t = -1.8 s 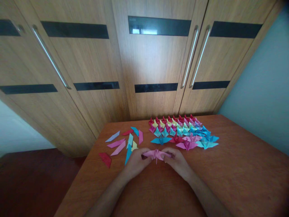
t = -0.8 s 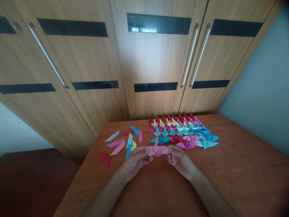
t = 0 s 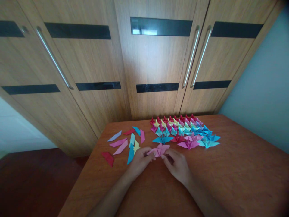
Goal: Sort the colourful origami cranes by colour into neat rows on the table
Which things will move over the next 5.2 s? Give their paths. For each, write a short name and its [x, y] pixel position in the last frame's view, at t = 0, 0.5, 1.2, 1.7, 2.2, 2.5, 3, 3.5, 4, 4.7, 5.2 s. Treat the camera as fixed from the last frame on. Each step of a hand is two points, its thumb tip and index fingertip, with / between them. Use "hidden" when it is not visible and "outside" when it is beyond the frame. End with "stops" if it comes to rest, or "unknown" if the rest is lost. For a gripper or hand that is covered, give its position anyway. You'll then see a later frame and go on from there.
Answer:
light pink origami crane with spread wings: [159, 151] [167, 148] [171, 146] stops
red flat folded origami crane: [108, 159] [108, 159] [108, 159] [108, 159] [108, 159] [108, 159] [108, 159] [108, 159] [109, 159] [108, 162] [113, 155]
left hand: [156, 153]/[156, 158] [153, 150]/[153, 158] [154, 151]/[154, 158] [154, 151]/[154, 158] [154, 152]/[154, 158] [154, 151]/[155, 158] [154, 152]/[155, 158] [150, 152]/[152, 154] [106, 154]/[111, 147] [100, 165]/[109, 161] [113, 159]/[115, 158]
right hand: [163, 156]/[163, 159] [171, 150]/[172, 155] [174, 148]/[175, 150] [175, 147]/[176, 149] [175, 148]/[177, 151] [175, 147]/[176, 151] [174, 148]/[177, 152] [159, 158]/[163, 164] [158, 161]/[162, 167] stops

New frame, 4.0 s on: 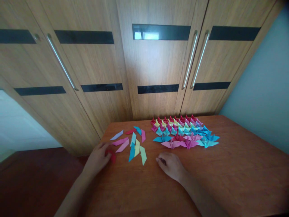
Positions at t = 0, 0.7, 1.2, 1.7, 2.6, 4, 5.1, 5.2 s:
red flat folded origami crane: [112, 156] [111, 159] [116, 152] [160, 163] [170, 159] [172, 153] stops
left hand: [109, 152]/[114, 145] [104, 162]/[112, 158] [115, 156]/[117, 156] [154, 167]/[155, 170] [163, 159]/[167, 157] [155, 156]/[157, 149] [129, 154]/[130, 150] [128, 154]/[129, 150]
right hand: [158, 159]/[162, 165] [159, 159]/[162, 165] [159, 159]/[161, 164] [159, 165]/[159, 163] [180, 153]/[181, 160] [180, 155]/[181, 161] [177, 157]/[178, 162] [177, 157]/[178, 162]

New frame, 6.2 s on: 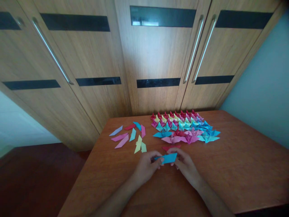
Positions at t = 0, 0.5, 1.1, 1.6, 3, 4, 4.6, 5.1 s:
blue flat folded origami crane: [167, 159] [167, 158] [194, 148] [189, 147] stops
magenta flat folded origami crane: [119, 137] [119, 137] [119, 137] [119, 137] [122, 136] [121, 137] [120, 137] [151, 143]
left hand: [163, 159]/[164, 162] [162, 161]/[164, 163] [157, 157]/[158, 160] [156, 159]/[159, 162] [123, 143]/[122, 142] [119, 141]/[120, 135] [118, 140]/[119, 133] [147, 145]/[148, 147]
right hand: [170, 155]/[169, 156] [173, 154]/[171, 156] [197, 146]/[198, 147] [193, 146]/[197, 145] [164, 155]/[166, 161] [164, 156]/[167, 163] [164, 156]/[166, 162] [164, 154]/[163, 153]

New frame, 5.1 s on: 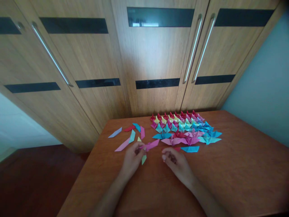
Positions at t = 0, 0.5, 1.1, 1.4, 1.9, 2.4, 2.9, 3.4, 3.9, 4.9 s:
magenta flat folded origami crane: [150, 145] [162, 156] [213, 150] [210, 150] stops
light pink flat folded origami crane: [123, 145] [123, 145] [123, 145] [123, 145] [123, 145] [124, 144] [120, 142] [153, 152] [162, 158] [229, 156]
left hand: [146, 148]/[147, 149] [160, 159]/[160, 164] [154, 158]/[156, 162] [154, 156]/[155, 161] [150, 153]/[152, 155] [123, 146]/[122, 144] [119, 144]/[118, 142] [150, 152]/[150, 154] [161, 160]/[159, 163] [154, 158]/[155, 161]
right hand: [164, 157]/[162, 155] [164, 155]/[163, 157] [217, 148]/[216, 144] [215, 150]/[219, 146] [214, 148]/[218, 144] [179, 154]/[175, 151] [165, 160]/[161, 161] [162, 160]/[161, 158] [164, 156]/[164, 157] [234, 157]/[233, 157]

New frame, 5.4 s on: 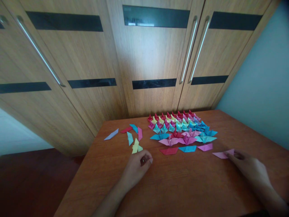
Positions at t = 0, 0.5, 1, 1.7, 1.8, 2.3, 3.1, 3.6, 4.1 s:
light pink flat folded origami crane: [224, 154] [221, 146] [220, 145] [223, 146] stops
lavender flat folded origami crane: [112, 134] [112, 134] [112, 134] [112, 134] [112, 134] [113, 135] [114, 137] [120, 134] [165, 159]
left hand: [151, 160]/[152, 163] [150, 160]/[151, 163] [150, 159]/[150, 161] [129, 147]/[130, 146] [125, 145]/[126, 142] [113, 139]/[111, 133] [112, 140]/[113, 137] [116, 137]/[117, 136] [160, 156]/[160, 156]
right hand: [227, 154]/[231, 154] [223, 145]/[229, 145] [223, 142]/[227, 145] [160, 157]/[162, 163] [160, 158]/[162, 164] [161, 159]/[163, 164] [161, 159]/[163, 165] [161, 158]/[163, 164] [171, 152]/[168, 154]

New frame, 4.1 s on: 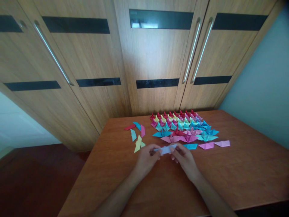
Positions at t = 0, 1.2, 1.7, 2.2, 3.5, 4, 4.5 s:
lavender flat folded origami crane: [166, 149] [189, 153] [185, 152] stops
yellow flat folded origami crane: [138, 144] [138, 144] [138, 144] [138, 142] [154, 141] [175, 150] [186, 151]
left hand: [161, 151]/[162, 152] [190, 173]/[188, 158] [161, 150]/[164, 141] [138, 146]/[137, 144] [150, 144]/[151, 144] [157, 152]/[158, 155] [150, 147]/[151, 149]
right hand: [172, 148]/[170, 150] [197, 152]/[195, 152] [196, 153]/[195, 154] [182, 155]/[179, 157] [172, 156]/[170, 153] [177, 149]/[177, 154] unknown

